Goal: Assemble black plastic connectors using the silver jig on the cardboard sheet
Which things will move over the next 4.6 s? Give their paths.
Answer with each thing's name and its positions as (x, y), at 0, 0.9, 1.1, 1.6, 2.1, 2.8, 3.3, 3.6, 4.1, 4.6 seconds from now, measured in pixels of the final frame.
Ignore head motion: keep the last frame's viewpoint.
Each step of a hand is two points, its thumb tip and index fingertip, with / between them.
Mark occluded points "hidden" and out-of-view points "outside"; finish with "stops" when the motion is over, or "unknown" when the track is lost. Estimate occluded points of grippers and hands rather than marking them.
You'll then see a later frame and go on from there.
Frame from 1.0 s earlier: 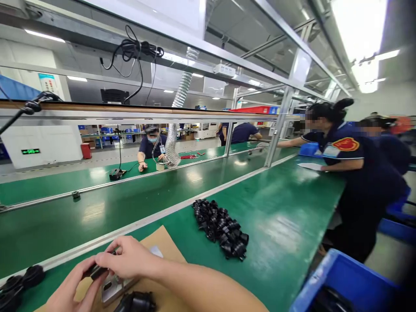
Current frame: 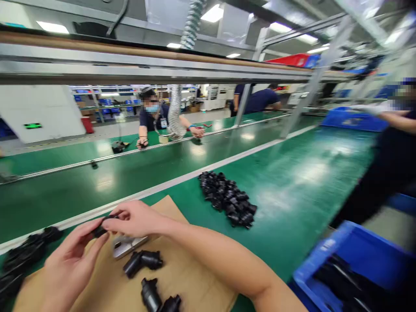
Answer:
black connector end cap: (110, 220) (112, 223) (110, 222) (113, 221) (115, 208) (124, 216) hidden hidden hidden hidden
left hand: (105, 234)/(98, 222) (102, 234)/(106, 228) (103, 229)/(103, 219) (102, 230)/(102, 225) (87, 222)/(99, 217) (91, 227)/(100, 218) (91, 228)/(96, 219) (91, 230)/(98, 221) (92, 230)/(98, 221) (89, 233)/(99, 218)
right hand: (102, 232)/(106, 228) (105, 207)/(111, 230) (103, 226)/(105, 220) (104, 208)/(111, 222) (115, 216)/(111, 200) (108, 222)/(106, 230) (114, 220)/(104, 226) (112, 237)/(100, 239) (111, 231)/(104, 240) (110, 232)/(104, 239)

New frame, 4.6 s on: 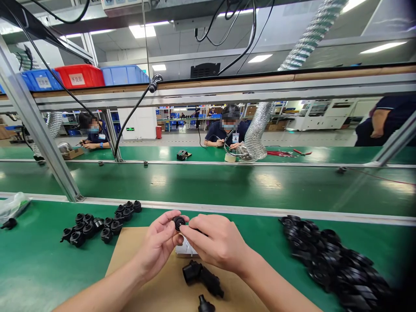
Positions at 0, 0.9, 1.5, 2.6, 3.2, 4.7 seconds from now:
black cylindrical connector body: (179, 224) (180, 224) (181, 224) (178, 230) (180, 229) (179, 234)
left hand: (175, 222)/(179, 214) (175, 220)/(181, 215) (183, 233)/(183, 210) (184, 239)/(186, 213) (180, 236)/(184, 210) (180, 229)/(190, 215)
right hand: (191, 231)/(184, 234) (191, 234)/(188, 227) (200, 234)/(189, 226) (185, 236)/(184, 235) (185, 230)/(184, 224) (184, 233)/(181, 230)

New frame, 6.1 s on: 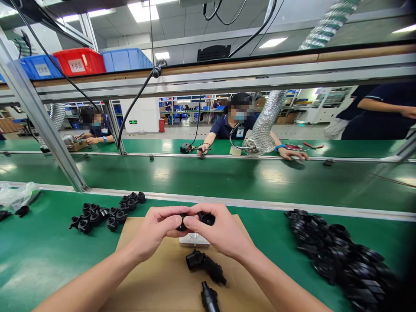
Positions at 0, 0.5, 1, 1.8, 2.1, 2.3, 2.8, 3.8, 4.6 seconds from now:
black cylindrical connector body: (182, 224) (182, 214) (181, 215) (184, 219) (185, 217) (184, 217) (182, 221) (185, 217) (184, 215)
black connector end cap: (207, 218) (203, 227) (201, 230) (208, 226) (210, 224) (210, 225) (209, 226) (206, 228) (213, 207)
left hand: (183, 217)/(190, 210) (178, 207)/(186, 200) (180, 211)/(185, 205) (181, 220)/(184, 210) (181, 218)/(182, 211) (182, 218)/(181, 213) (177, 217)/(178, 214) (186, 222)/(184, 212) (183, 220)/(183, 212)
right hand: (184, 218)/(185, 223) (186, 220)/(185, 211) (189, 220)/(184, 215) (188, 225)/(188, 209) (189, 224)/(191, 211) (187, 225)/(193, 210) (185, 229)/(187, 214) (189, 223)/(185, 212) (207, 195)/(198, 200)

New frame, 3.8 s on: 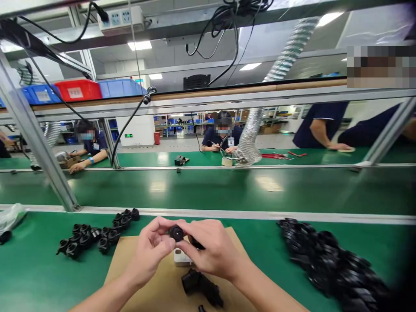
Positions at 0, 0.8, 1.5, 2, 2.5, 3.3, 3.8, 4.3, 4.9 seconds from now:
black connector end cap: (196, 243) (203, 221) (192, 229) (187, 228) (185, 229) (184, 231) (184, 231) (186, 224) (188, 224)
left hand: (177, 238)/(176, 228) (174, 236)/(175, 227) (181, 239)/(177, 231) (180, 239)/(176, 227) (179, 238)/(178, 225) (179, 240)/(179, 226) (179, 241)/(179, 226) (175, 235)/(174, 215) (175, 236)/(177, 226)
right hand: (180, 239)/(176, 227) (196, 209)/(189, 214) (183, 249)/(181, 218) (186, 240)/(185, 216) (185, 239)/(187, 228) (185, 238)/(180, 226) (189, 242)/(179, 224) (184, 229)/(194, 239) (186, 231)/(192, 237)

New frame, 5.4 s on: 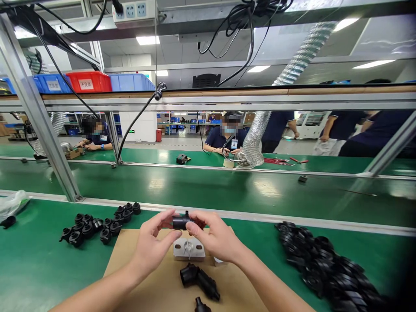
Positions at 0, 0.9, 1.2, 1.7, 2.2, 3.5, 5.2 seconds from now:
black cylindrical connector body: (179, 222) (192, 237) (188, 239) (188, 240) (188, 245) stops
black connector end cap: (187, 220) (194, 228) (190, 231) (189, 234) (189, 239) stops
small silver press block: (219, 259) (219, 259) (219, 259) (217, 255) (216, 251) (191, 245) (187, 250)
left hand: (179, 231)/(176, 211) (178, 254)/(180, 224) (179, 250)/(179, 223) (179, 247)/(178, 223) (177, 248)/(179, 223) (178, 256)/(182, 222) unknown
right hand: (186, 223)/(193, 234) (198, 231)/(190, 227) (194, 234)/(185, 229) (190, 242)/(184, 230) (210, 253)/(210, 230) (199, 250)/(188, 247) (186, 261)/(185, 246)

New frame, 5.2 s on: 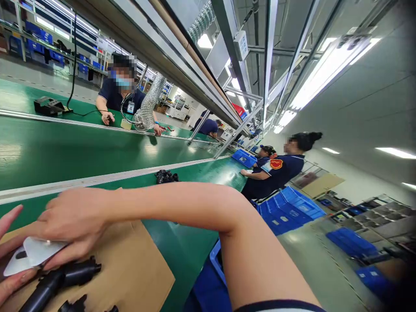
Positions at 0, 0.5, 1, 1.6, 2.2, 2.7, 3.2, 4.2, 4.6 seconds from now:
black cylindrical connector body: (59, 229) (59, 229) (59, 229) (59, 229) (59, 229) (59, 229) (59, 229) (63, 241) (60, 242)
black connector end cap: (60, 222) (60, 222) (60, 222) (60, 222) (60, 222) (60, 222) (60, 222) (41, 242) (34, 246)
silver slotted jig base: hidden hidden (69, 251) (47, 252) (40, 252) (33, 252) (53, 246) (74, 251) (74, 251)
small silver press block: (44, 249) hidden hidden (40, 250) (36, 249) (32, 248) (72, 221) hidden hidden

